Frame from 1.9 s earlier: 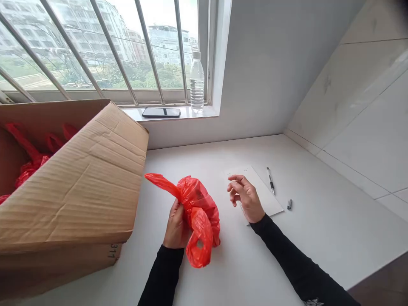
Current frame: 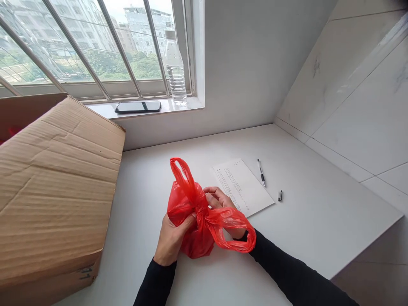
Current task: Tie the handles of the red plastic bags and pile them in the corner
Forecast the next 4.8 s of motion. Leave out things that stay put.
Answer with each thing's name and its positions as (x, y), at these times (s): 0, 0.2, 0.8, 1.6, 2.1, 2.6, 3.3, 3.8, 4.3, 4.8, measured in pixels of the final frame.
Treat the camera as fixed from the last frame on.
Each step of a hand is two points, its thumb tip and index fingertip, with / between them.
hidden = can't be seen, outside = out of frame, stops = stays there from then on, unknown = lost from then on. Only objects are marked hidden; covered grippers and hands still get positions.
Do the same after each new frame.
knotted red plastic bag: (193, 221) (192, 224) (189, 223) (192, 217) (191, 219) (192, 219) (191, 220) (192, 230) stops
left hand: (197, 213)/(196, 206) (197, 213)/(195, 213) (192, 210)/(191, 213) (191, 208)/(190, 202) (192, 209)/(189, 201) (192, 208)/(188, 200) (191, 207)/(188, 199) (188, 206)/(189, 208) (193, 208)/(193, 207) (194, 208)/(196, 209)
right hand: (207, 196)/(201, 195) (203, 200)/(198, 199) (199, 207)/(203, 204) (202, 202)/(202, 204) (200, 207)/(201, 207) (199, 209)/(202, 208) (199, 208)/(200, 205) (202, 202)/(197, 201) (201, 205)/(199, 204) (204, 201)/(202, 201)

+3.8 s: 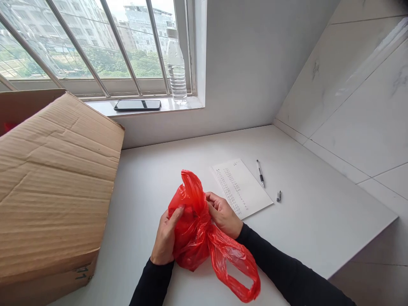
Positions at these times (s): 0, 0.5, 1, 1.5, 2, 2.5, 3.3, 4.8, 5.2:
knotted red plastic bag: (191, 229) (192, 231) (193, 230) (193, 230) (194, 228) (194, 225) (196, 222) (195, 214) (192, 214)
left hand: (187, 205)/(188, 208) (192, 207)/(192, 207) (194, 207)/(195, 209) (193, 207)/(195, 204) (193, 207)/(195, 208) (193, 207)/(196, 206) (194, 208)/(196, 205) (191, 209)/(191, 201) (193, 209)/(192, 203)
right hand: (202, 202)/(197, 201) (200, 204)/(198, 204) (203, 201)/(201, 200) (202, 202)/(200, 203) (201, 204)/(199, 204) (201, 204)/(200, 205) (204, 197)/(201, 203) (202, 203)/(200, 198) (196, 216)/(199, 201)

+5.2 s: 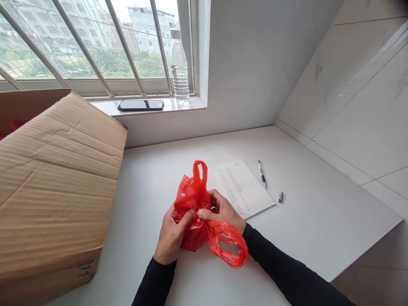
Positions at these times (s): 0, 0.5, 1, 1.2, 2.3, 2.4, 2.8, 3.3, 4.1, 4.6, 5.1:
knotted red plastic bag: (193, 213) (195, 209) (192, 209) (192, 208) (197, 212) (197, 212) (201, 209) (199, 211) (199, 206) (195, 204) (192, 203)
left hand: (195, 208)/(194, 202) (196, 210)/(193, 198) (191, 206)/(189, 197) (191, 207)/(188, 197) (195, 209)/(194, 202) (196, 211)/(194, 204) (200, 207)/(201, 200) (199, 208)/(197, 196) (198, 208)/(195, 198) (194, 207)/(191, 197) (188, 204)/(186, 197)
right hand: (198, 216)/(200, 201) (204, 201)/(204, 199) (201, 205)/(202, 202) (201, 204)/(203, 203) (204, 199)/(203, 201) (204, 199)/(203, 203) (209, 197)/(206, 198) (205, 201)/(203, 200) (205, 200)/(203, 199) (203, 206)/(201, 199) (205, 200)/(205, 196)

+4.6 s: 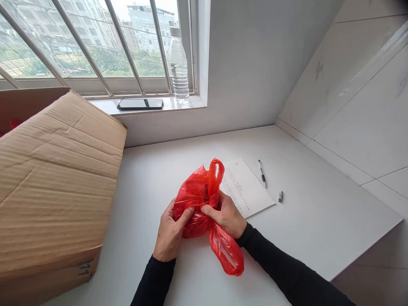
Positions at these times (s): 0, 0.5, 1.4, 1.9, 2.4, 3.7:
knotted red plastic bag: (195, 203) (192, 202) (199, 194) stops
left hand: (194, 207)/(191, 196) (188, 204)/(186, 196) (193, 206)/(193, 194) (189, 203)/(188, 191) (196, 208)/(193, 192) (185, 201)/(193, 193)
right hand: (203, 205)/(201, 198) (205, 199)/(205, 195) (210, 195)/(209, 190) (207, 198)/(208, 191) (210, 194)/(210, 189) (212, 193)/(211, 190)

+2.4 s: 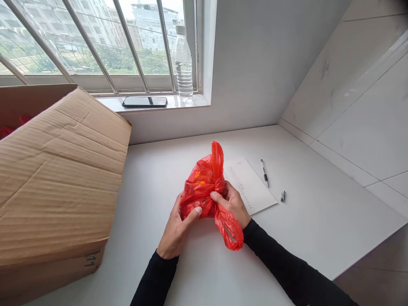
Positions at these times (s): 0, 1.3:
left hand: (198, 204)/(196, 189) (188, 198)/(195, 190)

